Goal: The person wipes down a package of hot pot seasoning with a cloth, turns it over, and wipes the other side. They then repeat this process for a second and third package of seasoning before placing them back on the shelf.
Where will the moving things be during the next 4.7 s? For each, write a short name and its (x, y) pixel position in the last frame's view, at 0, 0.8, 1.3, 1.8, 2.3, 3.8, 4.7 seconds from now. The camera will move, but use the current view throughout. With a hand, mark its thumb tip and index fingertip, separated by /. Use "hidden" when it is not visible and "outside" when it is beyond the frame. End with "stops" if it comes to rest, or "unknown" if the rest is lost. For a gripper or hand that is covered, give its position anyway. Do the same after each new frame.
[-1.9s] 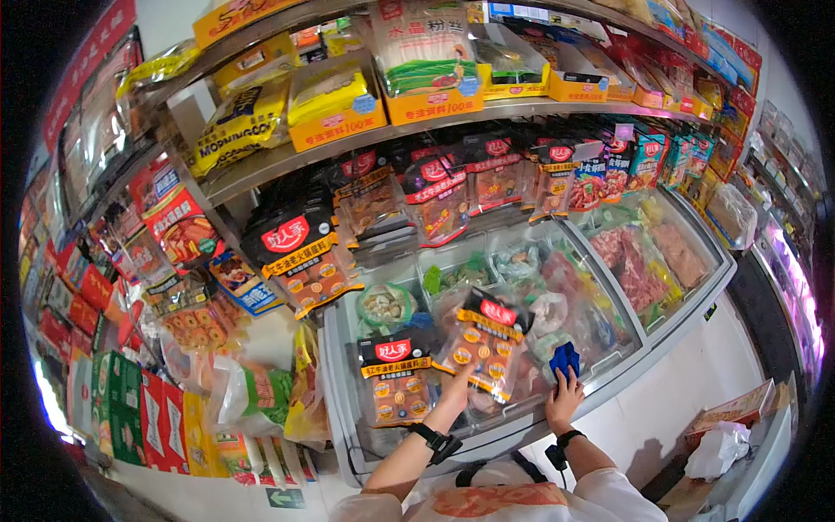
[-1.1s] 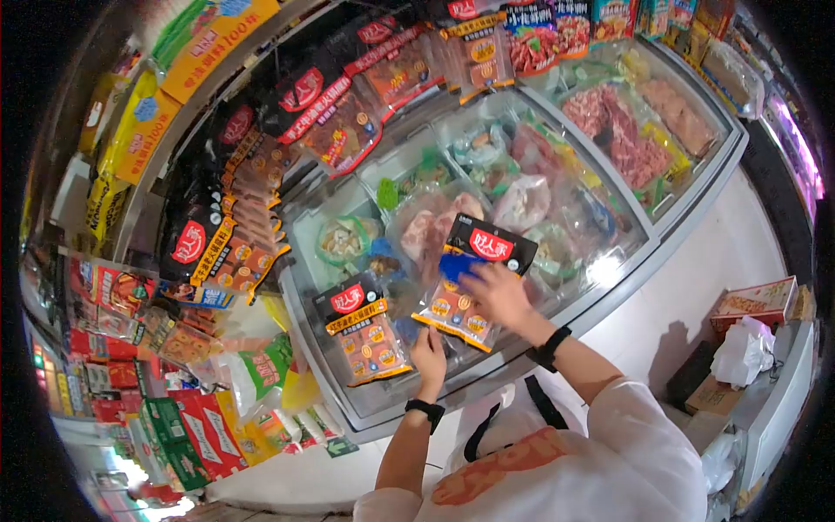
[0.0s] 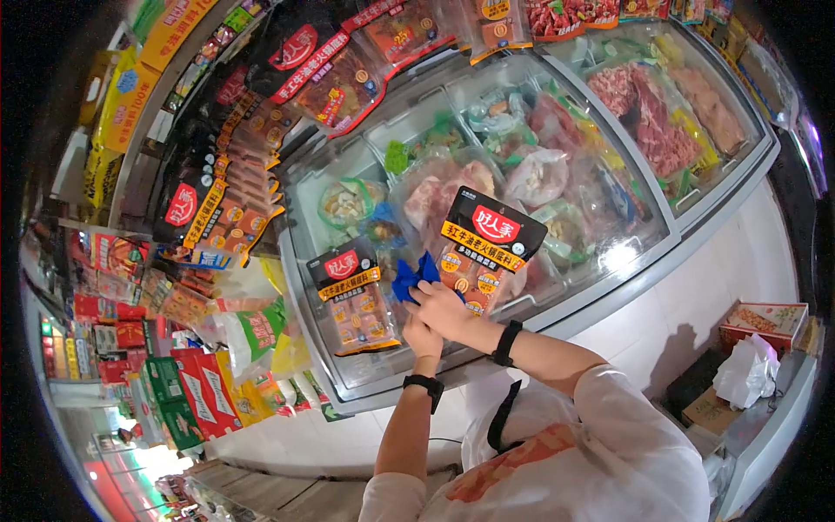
blue cloth: (414, 278) (473, 215) (529, 200) (549, 218) (526, 255) (504, 308) (455, 320)
black and orange hot pot seasoning packet: (478, 258) (476, 277) (480, 271) (478, 272) (479, 270) (481, 268) (483, 260)
right hand: (421, 307)/(419, 302) (486, 249)/(470, 239) (533, 240)/(522, 219) (555, 260)/(542, 232) (539, 296)/(524, 279) (525, 329)/(513, 322) (472, 337)/(468, 333)

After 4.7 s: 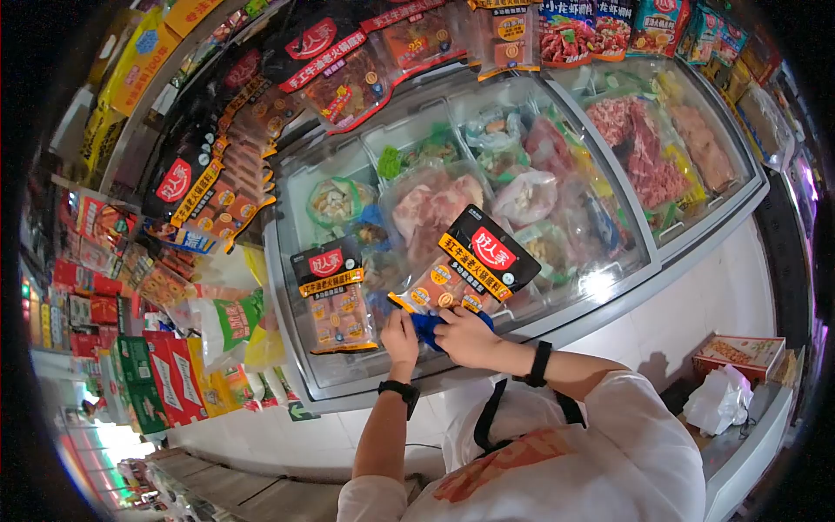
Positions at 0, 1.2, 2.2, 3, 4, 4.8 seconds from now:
blue cloth: (434, 328) (453, 253) (474, 271) (566, 285) (501, 281) (430, 268)
black and orange hot pot seasoning packet: (466, 271) (462, 279) (464, 285) (445, 284) (474, 254) (468, 254)
left hand: (404, 315)/(405, 317) (405, 310)/(403, 324) (403, 312)/(404, 322) (371, 276)/(380, 284) (431, 321)/(436, 317) (428, 313)/(431, 304)
right hand: (450, 346)/(446, 341) (454, 291)/(447, 265) (492, 299)/(478, 277) (575, 313)/(567, 295) (521, 288)/(506, 266) (449, 286)/(433, 265)

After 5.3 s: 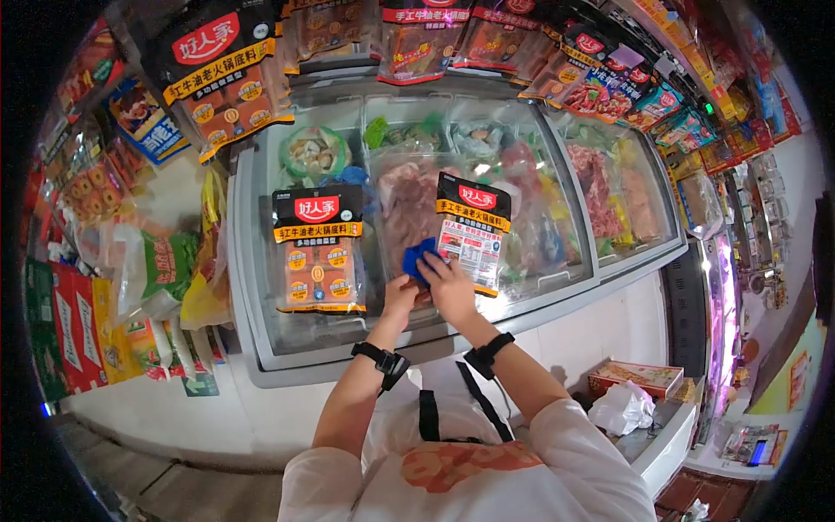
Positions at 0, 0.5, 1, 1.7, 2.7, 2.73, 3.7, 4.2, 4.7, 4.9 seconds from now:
blue cloth: (420, 260) (421, 258) (436, 270) (479, 275) (480, 253) (493, 247) (565, 248) (494, 216) (467, 229) (462, 251)
left hand: (421, 283)/(422, 277) (422, 285)/(423, 275) (391, 260)/(414, 271) (401, 261)/(419, 273) (420, 268)/(417, 275) stops
right hand: (439, 278)/(428, 257) (438, 287)/(420, 262) (448, 302)/(432, 281) (485, 303)/(475, 279) (493, 265)/(477, 244) (499, 259)/(486, 237) (598, 241)/(570, 233) (505, 242)/(501, 224) (476, 260)/(461, 246) (482, 272)/(463, 269)

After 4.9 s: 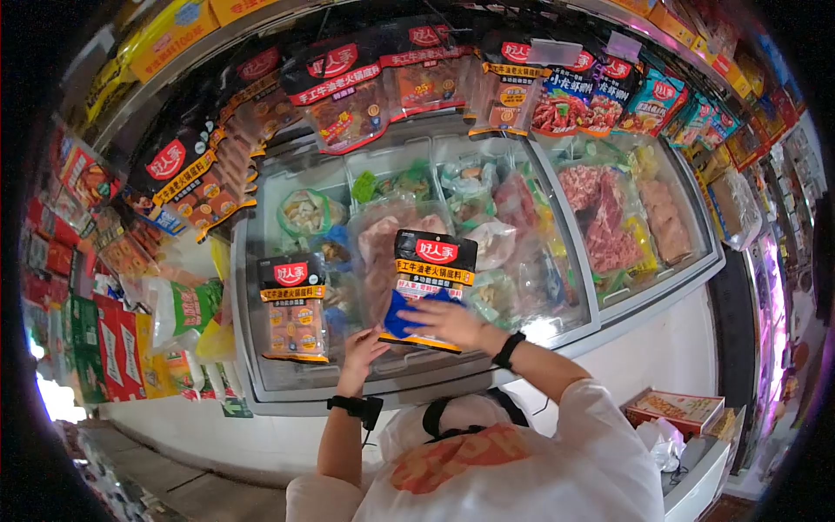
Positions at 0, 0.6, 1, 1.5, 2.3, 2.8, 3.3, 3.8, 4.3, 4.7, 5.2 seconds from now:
blue cloth: (408, 312) (455, 344) (473, 312) (486, 284) (440, 290) (409, 274) (403, 258) (403, 252) (457, 252) (468, 241) (414, 260)
right hand: (431, 331)/(408, 329) (474, 359)/(451, 353) (486, 342)/(467, 323) (486, 314)/(475, 294) (446, 321)/(428, 311) (416, 298)/(398, 287) (415, 283)/(392, 275) (412, 274)/(390, 266) (457, 284)/(439, 266) (465, 267)/(453, 249) (418, 288)/(407, 273)

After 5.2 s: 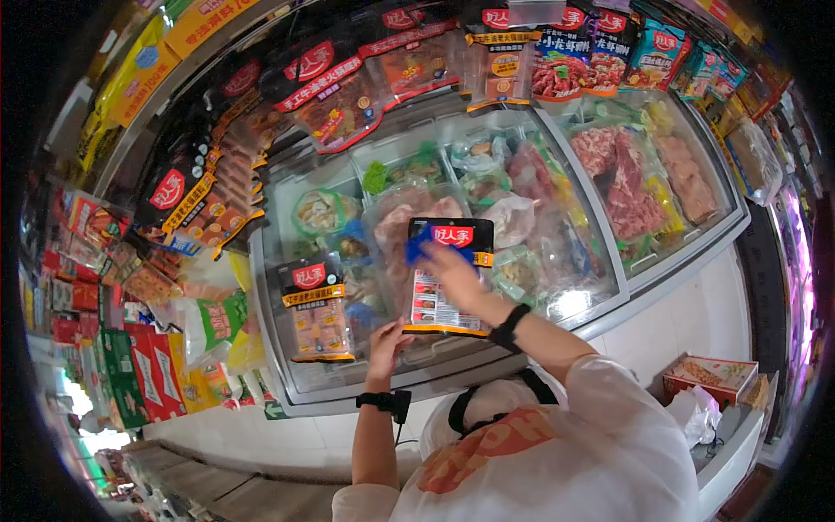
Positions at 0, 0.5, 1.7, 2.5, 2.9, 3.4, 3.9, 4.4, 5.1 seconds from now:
blue cloth: (428, 248) (413, 271) (444, 260) (459, 256) (517, 276) (565, 254) (561, 253) (559, 253) (546, 286)
black and orange hot pot seasoning packet: (449, 275) (448, 276) (451, 275) (454, 274) (458, 272) (455, 271) (451, 267) (371, 278) (373, 284)
left hand: (400, 321)/(407, 321) (399, 320)/(405, 321) (389, 319)/(402, 322) (386, 316)/(403, 324) (395, 313)/(392, 314) (506, 289)/(496, 258) (487, 291)/(480, 284) (341, 296)/(337, 297) (338, 304)/(328, 293)
right hand: (436, 276)/(423, 262) (414, 299)/(411, 295) (450, 294)/(433, 279) (464, 286)/(447, 271) (532, 299)/(514, 287) (568, 283)/(557, 259) (566, 282)/(555, 259) (560, 281)/(551, 259) (540, 316)/(536, 287)

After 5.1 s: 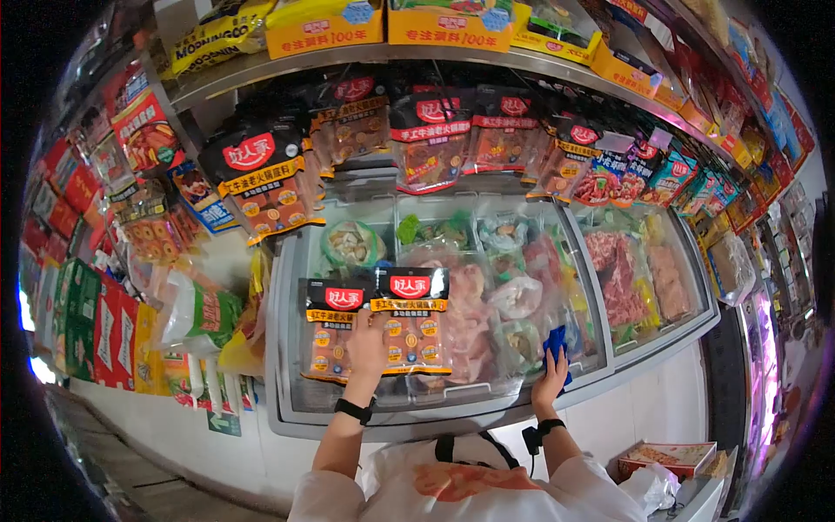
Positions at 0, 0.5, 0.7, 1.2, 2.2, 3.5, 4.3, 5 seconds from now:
blue cloth: (557, 350) (555, 351) (555, 352) (555, 348) (556, 354) (560, 349) (532, 318) (511, 308)
black and orange hot pot seasoning packet: (355, 125) (355, 125) (355, 125) (354, 122) (336, 173) (500, 333) (543, 307) (536, 301)
left hand: (384, 329)/(378, 316) (362, 205)/(355, 191) (358, 168)/(348, 167) (350, 153)/(350, 156) (317, 216)/(311, 211) (466, 345)/(464, 341) (476, 328)/(474, 318) (478, 319)/(480, 312)
right hand: (548, 374)/(549, 349) (545, 375)/(547, 350) (547, 375)/(547, 351) (548, 375)/(548, 349) (546, 376)/(550, 352) (555, 380)/(559, 352) (531, 342)/(525, 329) (499, 324)/(498, 323)

